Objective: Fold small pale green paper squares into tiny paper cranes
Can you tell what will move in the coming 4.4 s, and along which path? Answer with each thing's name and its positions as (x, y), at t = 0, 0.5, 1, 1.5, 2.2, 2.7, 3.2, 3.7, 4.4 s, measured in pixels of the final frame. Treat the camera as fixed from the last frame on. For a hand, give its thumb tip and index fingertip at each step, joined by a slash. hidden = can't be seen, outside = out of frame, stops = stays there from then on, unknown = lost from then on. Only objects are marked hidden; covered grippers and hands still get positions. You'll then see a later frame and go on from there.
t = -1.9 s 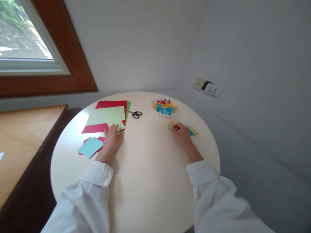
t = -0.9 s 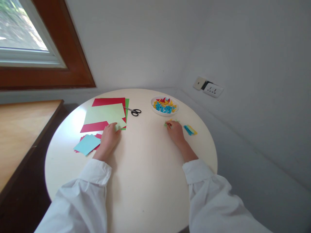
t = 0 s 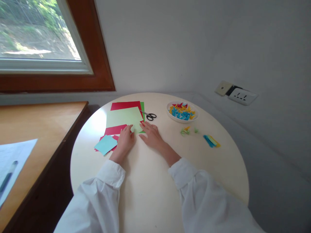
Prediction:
pale green paper strip: (137, 124) (139, 130) (149, 137) (149, 134) (160, 135) (162, 137) (164, 136) (163, 132) (162, 132)
left hand: (132, 133)/(133, 125) (133, 132)/(132, 124) (143, 137)/(141, 125) (152, 147)/(154, 141) (151, 146)/(156, 145) (151, 152)/(151, 154) (147, 157)/(153, 156) (149, 157)/(154, 151) (166, 173)/(166, 154)
right hand: (140, 135)/(139, 125) (142, 141)/(138, 132) (157, 151)/(153, 143) (159, 150)/(156, 140) (163, 148)/(162, 151) (159, 153)/(159, 156) (160, 148)/(162, 151) (157, 142)/(159, 145) (158, 141)/(159, 145)

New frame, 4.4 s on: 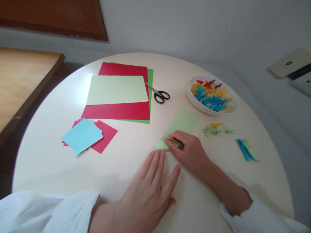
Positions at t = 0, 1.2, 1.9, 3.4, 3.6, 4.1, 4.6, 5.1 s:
left hand: (175, 197)/(178, 166) (175, 202)/(181, 169) (175, 204)/(183, 166) (174, 201)/(175, 168) (174, 201)/(174, 168) (175, 199)/(171, 165) (172, 181)/(164, 151) (173, 177)/(166, 150)

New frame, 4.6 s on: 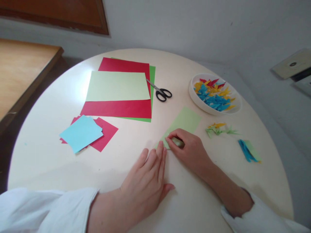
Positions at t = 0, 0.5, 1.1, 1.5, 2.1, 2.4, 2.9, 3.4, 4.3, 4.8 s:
left hand: (174, 181)/(165, 150) (174, 177)/(167, 149) (172, 178)/(167, 150) (172, 174)/(169, 148) (171, 172)/(170, 149) (170, 169)/(171, 150) (169, 167)/(167, 149) (162, 167)/(157, 156) (171, 178)/(168, 153) (171, 176)/(167, 152)
right hand: (169, 138)/(169, 142) (169, 138)/(169, 141) (169, 138)/(169, 142) (168, 139)/(169, 142) (179, 141)/(176, 136) (192, 146)/(184, 140) (178, 161)/(168, 148) (177, 162)/(167, 150) (178, 161)/(169, 150) (191, 157)/(181, 148)

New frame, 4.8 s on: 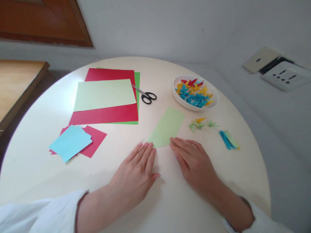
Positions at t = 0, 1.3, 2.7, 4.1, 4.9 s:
pale green paper strip: (166, 128) (162, 130) (162, 133) (156, 129) (154, 126)
left hand: (159, 171)/(156, 150) (149, 145)/(153, 136) (150, 154)/(148, 157) (150, 145)/(151, 139) (149, 145)/(151, 140)
right hand: (176, 151)/(168, 145) (166, 143)/(166, 128) (169, 150)/(168, 130) (164, 142)/(161, 125) (164, 142)/(159, 129)

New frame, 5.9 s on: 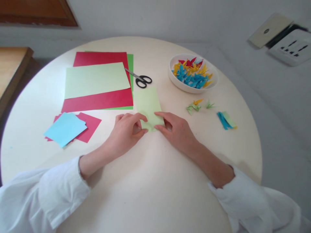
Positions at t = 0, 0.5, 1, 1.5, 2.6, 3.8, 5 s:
left hand: (146, 129)/(147, 123) (145, 129)/(146, 124) (145, 129)/(146, 124) (145, 128)/(146, 124) (146, 138)/(155, 130) (145, 139)/(157, 130) (139, 144)/(148, 135)
right hand: (156, 126)/(153, 115) (156, 125)/(152, 115) (156, 126)/(152, 114) (155, 126)/(152, 114) (159, 124)/(155, 114) (172, 122)/(163, 115) (164, 138)/(153, 129)

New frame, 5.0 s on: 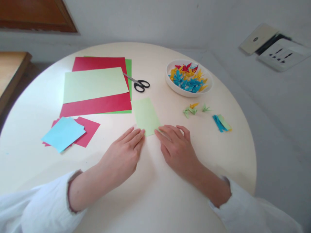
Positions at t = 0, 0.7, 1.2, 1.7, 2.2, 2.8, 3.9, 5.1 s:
pale green paper strip: (146, 116) (148, 117) (146, 117) (146, 117) (153, 141) (151, 148) (148, 148) (150, 146)
left hand: (138, 147)/(147, 138) (144, 141)/(146, 139) (146, 135)/(148, 128) (145, 131)/(147, 130) (141, 127)/(139, 136) (150, 133)/(146, 142) (145, 129)/(139, 118) (145, 127)/(140, 118)
right hand: (162, 141)/(152, 133) (173, 136)/(163, 130) (160, 135)/(155, 124) (154, 131)/(153, 122) (160, 134)/(158, 137) (159, 139)/(159, 142) (150, 143)/(154, 146) (154, 138)/(157, 142)

